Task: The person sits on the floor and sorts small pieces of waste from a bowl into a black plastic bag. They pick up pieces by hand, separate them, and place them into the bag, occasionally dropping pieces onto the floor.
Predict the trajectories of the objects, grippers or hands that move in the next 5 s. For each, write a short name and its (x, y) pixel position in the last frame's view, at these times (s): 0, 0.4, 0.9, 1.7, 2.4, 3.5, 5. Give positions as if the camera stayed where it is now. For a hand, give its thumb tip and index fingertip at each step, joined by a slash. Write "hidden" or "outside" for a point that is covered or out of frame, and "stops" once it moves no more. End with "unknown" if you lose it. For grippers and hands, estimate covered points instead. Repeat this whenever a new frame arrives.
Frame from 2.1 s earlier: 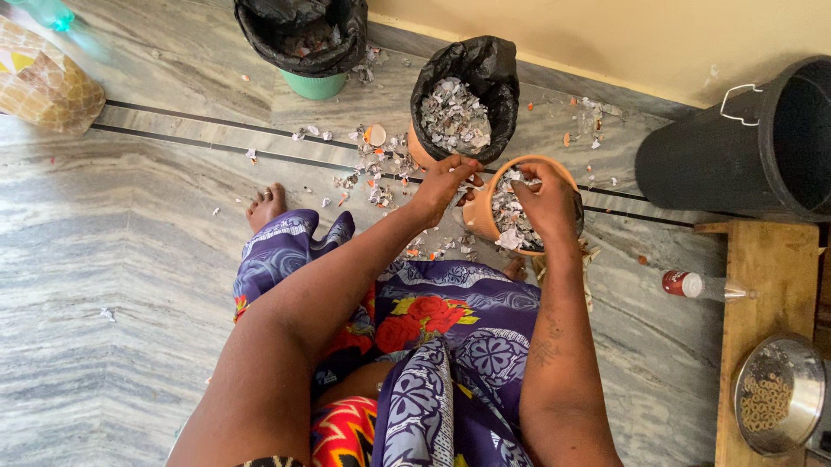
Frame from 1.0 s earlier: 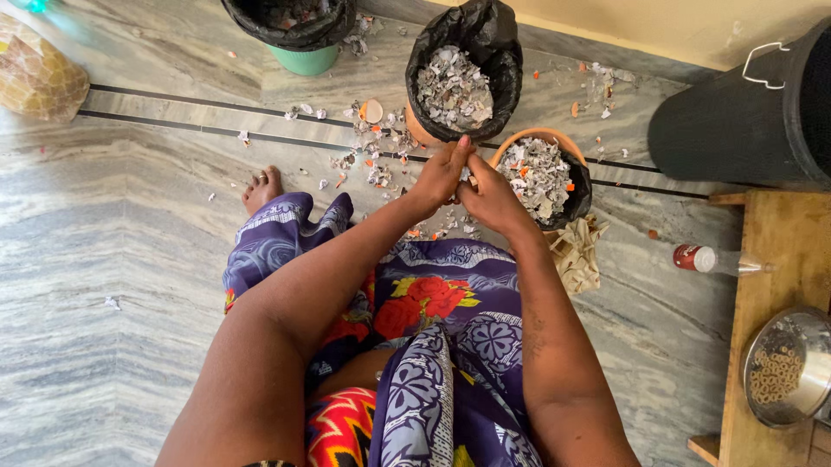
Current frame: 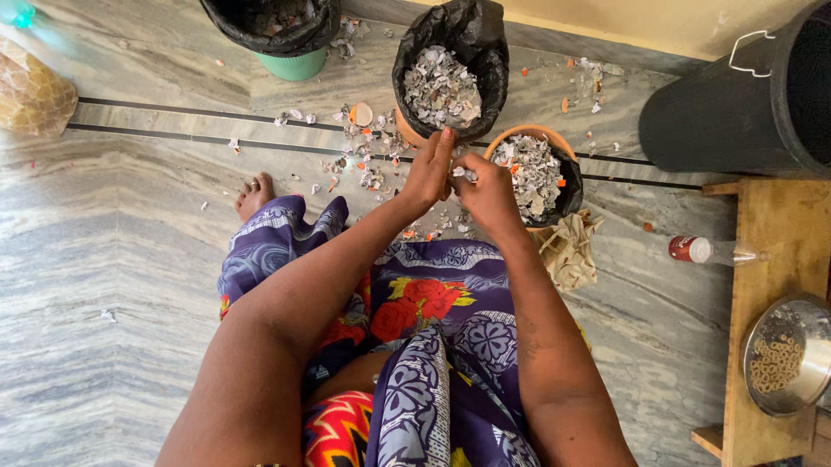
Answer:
handful of paper scraps: (461, 173) (448, 169) (448, 176) (460, 159) hidden (504, 175) hidden
left hand: (446, 131)/(459, 145) (426, 113)/(454, 131) (458, 127)/(472, 144) (430, 108)/(460, 121) (486, 168)/(495, 173) (485, 152)/(484, 156) (437, 110)/(464, 144)
right hand: (458, 177)/(453, 166) (455, 181)/(451, 175) (432, 196)/(428, 184) (469, 173)/(463, 148) (455, 172)/(447, 169) (510, 172)/(502, 163) (567, 160)/(568, 157)

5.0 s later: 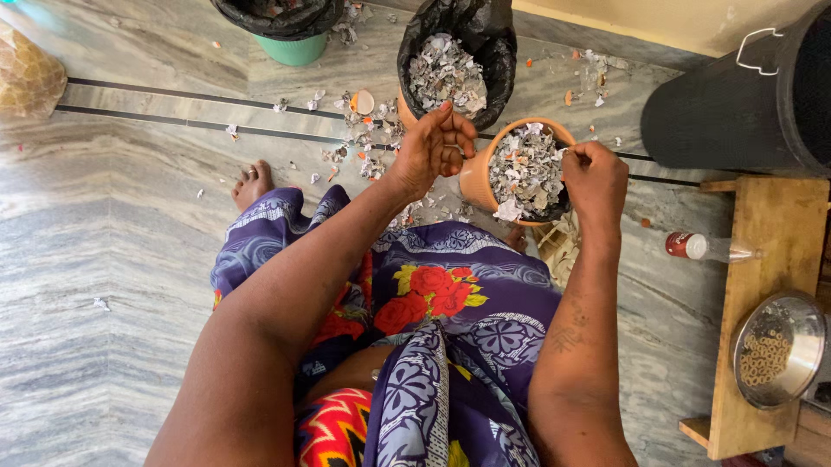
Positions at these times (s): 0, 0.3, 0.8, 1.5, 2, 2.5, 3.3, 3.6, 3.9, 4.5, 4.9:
round orange-and-white paper piece: (362, 101) (362, 101) (362, 101) (362, 101) (362, 101) (362, 101) (362, 101) (366, 106) (391, 125) (445, 166) (484, 165)
handful of paper scraps: hidden hidden hidden hidden hidden hidden hidden (365, 102) (386, 125) (431, 174) (462, 160)
left hand: (441, 101)/(468, 136) (445, 106)/(473, 133) (439, 102)/(469, 129) (458, 130)/(464, 143) (445, 119)/(453, 127) (408, 102)/(430, 98) (397, 100)/(416, 98) (394, 101)/(412, 100) (397, 102)/(418, 99) (436, 123)/(444, 122) (445, 137)/(460, 148)
right hand: (571, 154)/(571, 151) (542, 188)/(562, 151) (523, 202)/(520, 193) (496, 190)/(505, 181) (423, 242)/(429, 232) (396, 155)/(401, 122) (379, 166)/(370, 158) (357, 129)/(358, 112) (349, 194)/(340, 177) (428, 180)/(424, 163) (457, 167)/(461, 144)

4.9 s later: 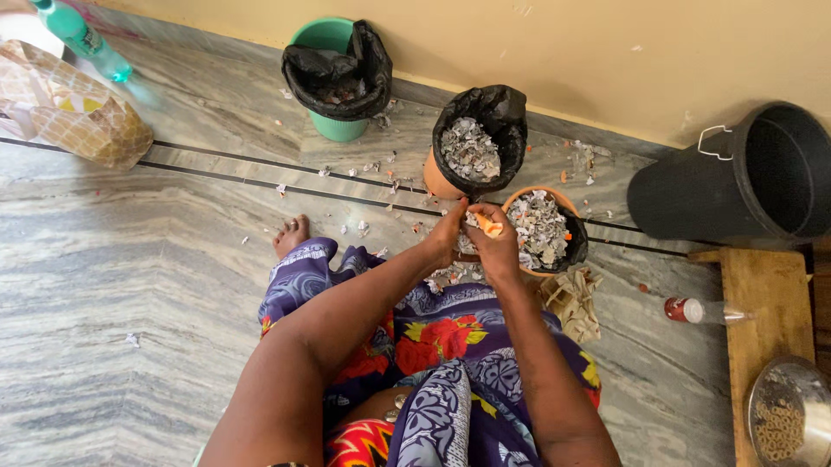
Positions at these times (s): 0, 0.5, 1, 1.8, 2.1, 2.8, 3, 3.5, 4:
round orange-and-white paper piece: (490, 226) (469, 207) (481, 207) (538, 227) (558, 234) stops
handful of paper scraps: (471, 222) (456, 214) (460, 215) (467, 217) (483, 224) (546, 215) (549, 219) hidden hidden
left hand: (457, 203)/(470, 212) (455, 183)/(477, 198) (480, 199)/(481, 204) (463, 188)/(480, 207) (480, 207)/(490, 208) (485, 233)/(503, 206) (482, 232)/(500, 206) (474, 241)/(480, 215) (468, 224)/(476, 182)
right hand: (467, 227)/(471, 208) (457, 222)/(465, 186) (491, 208)/(485, 204) (521, 216)/(519, 216) (498, 208)/(474, 210) (535, 213)/(534, 206) (543, 222)/(545, 211) (505, 267)/(520, 246) (480, 221)/(488, 181)

